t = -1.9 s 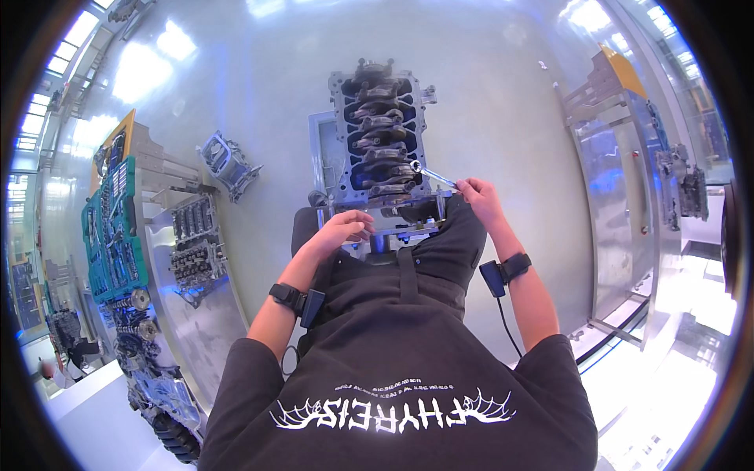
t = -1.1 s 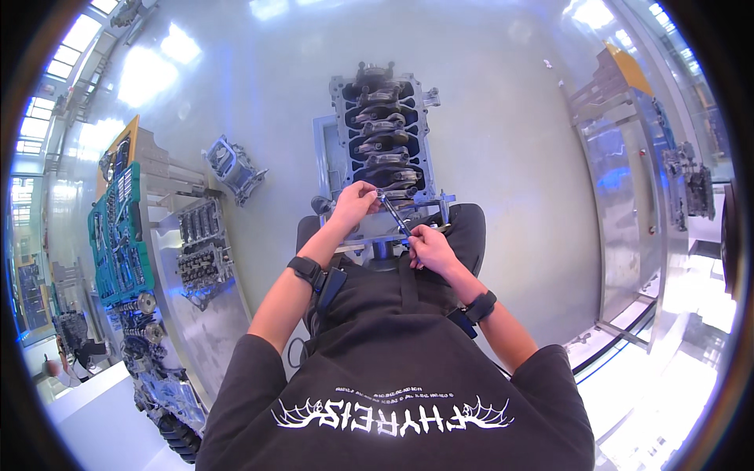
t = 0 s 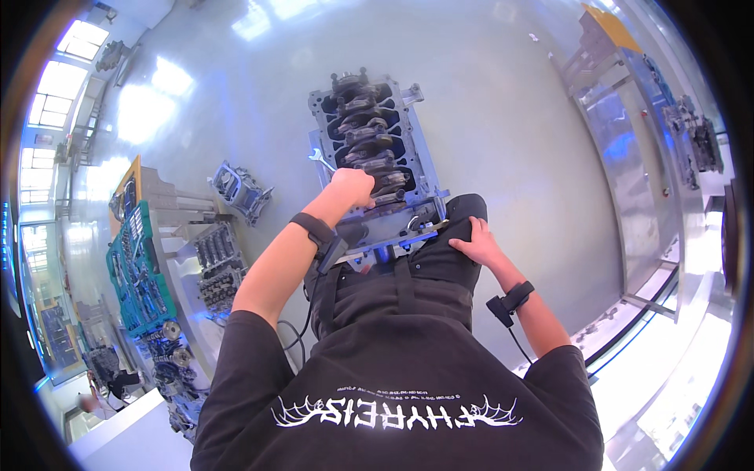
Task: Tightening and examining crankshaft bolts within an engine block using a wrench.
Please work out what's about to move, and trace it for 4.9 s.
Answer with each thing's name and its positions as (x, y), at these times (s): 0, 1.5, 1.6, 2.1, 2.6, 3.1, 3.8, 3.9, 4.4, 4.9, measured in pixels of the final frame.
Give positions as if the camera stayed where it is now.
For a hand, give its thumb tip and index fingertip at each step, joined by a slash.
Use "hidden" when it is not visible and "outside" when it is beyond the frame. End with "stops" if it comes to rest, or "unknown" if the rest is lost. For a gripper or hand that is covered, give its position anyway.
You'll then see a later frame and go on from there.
left hand: (372, 204)/(360, 191) (361, 200)/(350, 178) (362, 200)/(348, 176) (362, 199)/(345, 176) (359, 197)/(346, 178) (361, 195)/(348, 178) (356, 194)/(345, 175) (352, 182)/(340, 164) (344, 179)/(331, 164) (341, 176)/(333, 164)

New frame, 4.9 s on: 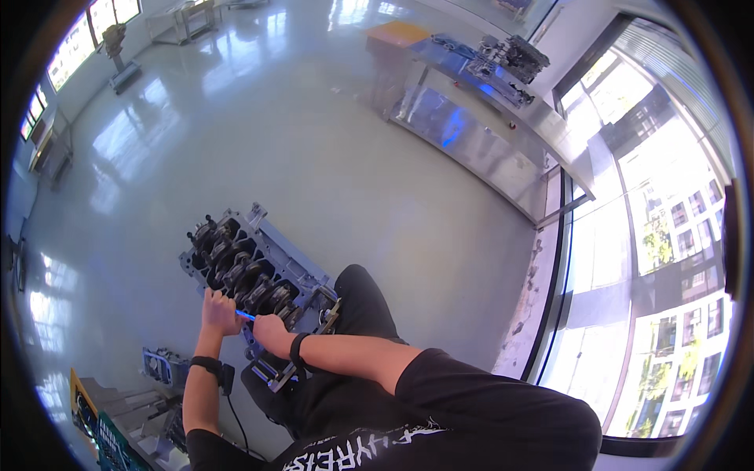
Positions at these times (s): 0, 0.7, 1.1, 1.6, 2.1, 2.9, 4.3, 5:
silver combination wrench: (238, 312) (259, 355) (274, 356) (292, 335) (305, 321) (303, 297) (240, 308) (270, 351)
left hand: (241, 315)/(230, 308) (263, 351)/(255, 359) (275, 361)/(271, 369) (299, 337)/(300, 344) (275, 328)/(275, 317) (283, 330)/(279, 309) (268, 347)/(262, 330) (287, 360)/(275, 352)
right hand: (261, 327)/(264, 326) (274, 339)/(271, 336) (282, 341)/(272, 329) (305, 352)/(307, 358) (321, 312)/(322, 321) (306, 278)/(311, 279) (243, 316)/(244, 314) (275, 354)/(274, 349)

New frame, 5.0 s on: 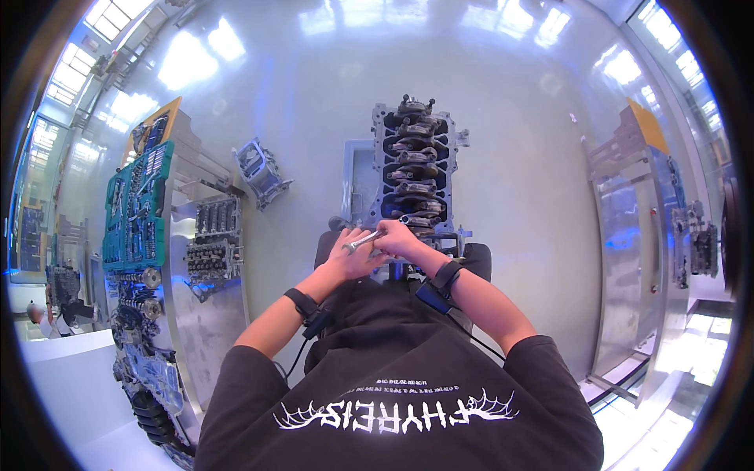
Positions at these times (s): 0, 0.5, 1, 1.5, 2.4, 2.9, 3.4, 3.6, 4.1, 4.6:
silver combination wrench: (376, 234) (386, 247) (394, 251) (412, 252) (439, 211) (433, 199) (400, 184) (381, 192) (373, 221) (383, 240)
left hand: (384, 253)/(380, 238) (378, 244)/(390, 224) (384, 266)/(403, 263) (416, 270)/(423, 264) (455, 210)/(452, 206) (448, 196)/(446, 191) (409, 163)/(405, 168) (377, 163)/(377, 174) (357, 214)/(365, 218) (377, 260)/(383, 245)
right hand: (378, 239)/(380, 236) (385, 251)/(389, 246) (391, 259)/(385, 247) (414, 257)/(407, 237) (467, 249)/(462, 247) (466, 252)/(460, 250) (456, 249)/(450, 249) (443, 250)/(437, 250) (412, 242)/(405, 243) (416, 246)/(408, 249)

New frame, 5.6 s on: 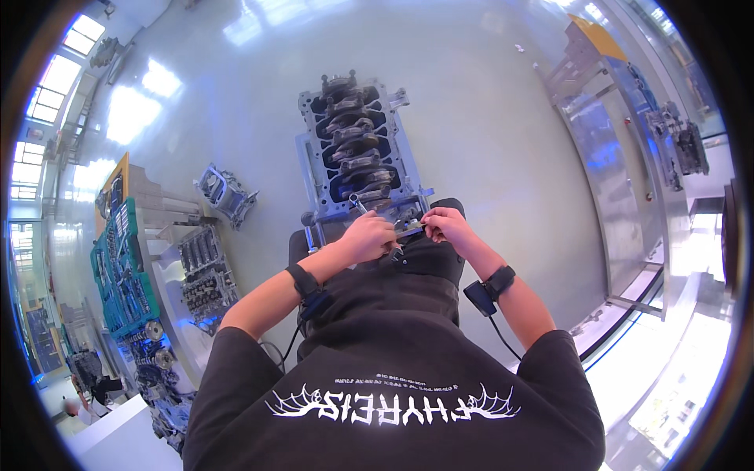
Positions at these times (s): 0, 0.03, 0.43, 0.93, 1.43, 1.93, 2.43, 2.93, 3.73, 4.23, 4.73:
silver combination wrench: (376, 226) (376, 225) (389, 199) (372, 159) (320, 197) (329, 213) (352, 232) (369, 254) (380, 172) (357, 161) (325, 202)
left hand: (391, 244)/(386, 242) (392, 243)/(387, 240) (415, 203)/(411, 199) (388, 143)/(384, 151) (308, 172)/(303, 191) (316, 206)/(329, 210) (363, 245)/(354, 247) (387, 251)/(383, 249) (406, 151)/(397, 155) (367, 135)/(361, 143) (317, 187)/(313, 203)
right hand: (428, 216)/(422, 219) (429, 216)/(423, 219) (441, 212)/(436, 215) (443, 219)/(437, 222) (410, 217)/(404, 220) (395, 222)/(391, 226) (400, 227)/(397, 232) (406, 238)/(405, 240) (444, 224)/(440, 212) (443, 224)/(434, 221) (410, 214)/(403, 213)

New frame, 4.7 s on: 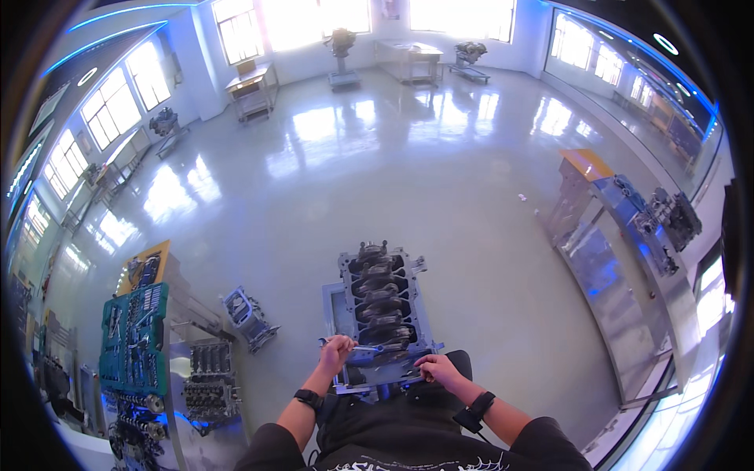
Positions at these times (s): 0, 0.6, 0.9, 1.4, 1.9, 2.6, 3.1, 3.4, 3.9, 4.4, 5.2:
silver combination wrench: (352, 347) (356, 361) (369, 369) (390, 371) (404, 329) (351, 352) (356, 362) (362, 369) (386, 371) (398, 366) (398, 366)
left hand: (347, 334)/(342, 346) (349, 361)/(357, 363) (372, 384)/(376, 382) (402, 387)/(402, 384) (427, 320)/(419, 319) (332, 337)/(328, 352) (353, 379)/(355, 369) (356, 395)/(360, 383) (376, 393)/(391, 373) (388, 392)/(406, 366) (388, 380)/(398, 372)
right hand: (422, 362)/(416, 361) (402, 362)/(396, 365) (387, 370)/(383, 374) (418, 355)/(415, 360) (458, 345)/(453, 348) (418, 351)/(417, 356) (379, 378)/(374, 384) (374, 394)/(371, 399) (392, 391)/(393, 398) (422, 394)/(419, 401) (414, 381)/(412, 387)

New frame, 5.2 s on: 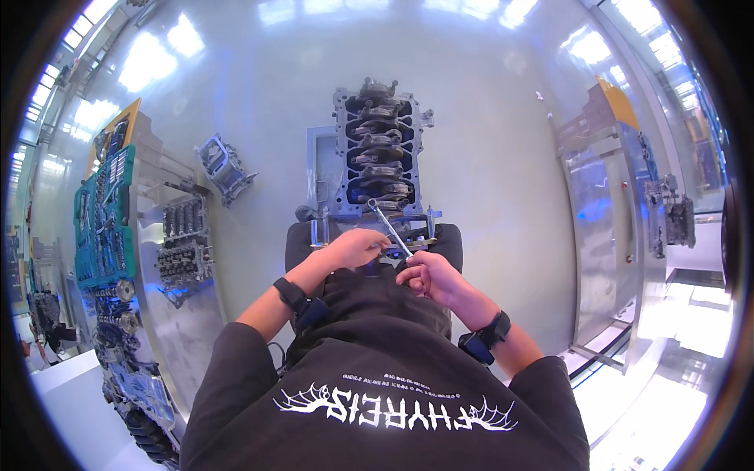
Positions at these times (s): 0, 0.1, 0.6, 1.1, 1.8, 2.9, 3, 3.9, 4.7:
silver combination wrench: (394, 232) (399, 228) (402, 201) (395, 179) (377, 170) (342, 216) (341, 218) (381, 237) (407, 213)
left hand: (377, 246)/(390, 238) (374, 243)/(384, 238) (357, 233)/(365, 230) (345, 232)/(350, 235) (331, 231)/(335, 238) (329, 241)/(334, 235) (331, 243)/(339, 231) (395, 251)/(380, 247) (416, 219)/(411, 216)
right hand: (411, 256)/(406, 261) (423, 245)/(419, 251) (429, 190)/(427, 197) (398, 152)/(404, 157) (363, 146)/(382, 125) (333, 247)/(315, 229) (334, 249)/(314, 230) (406, 277)/(407, 276) (431, 228)/(440, 231)

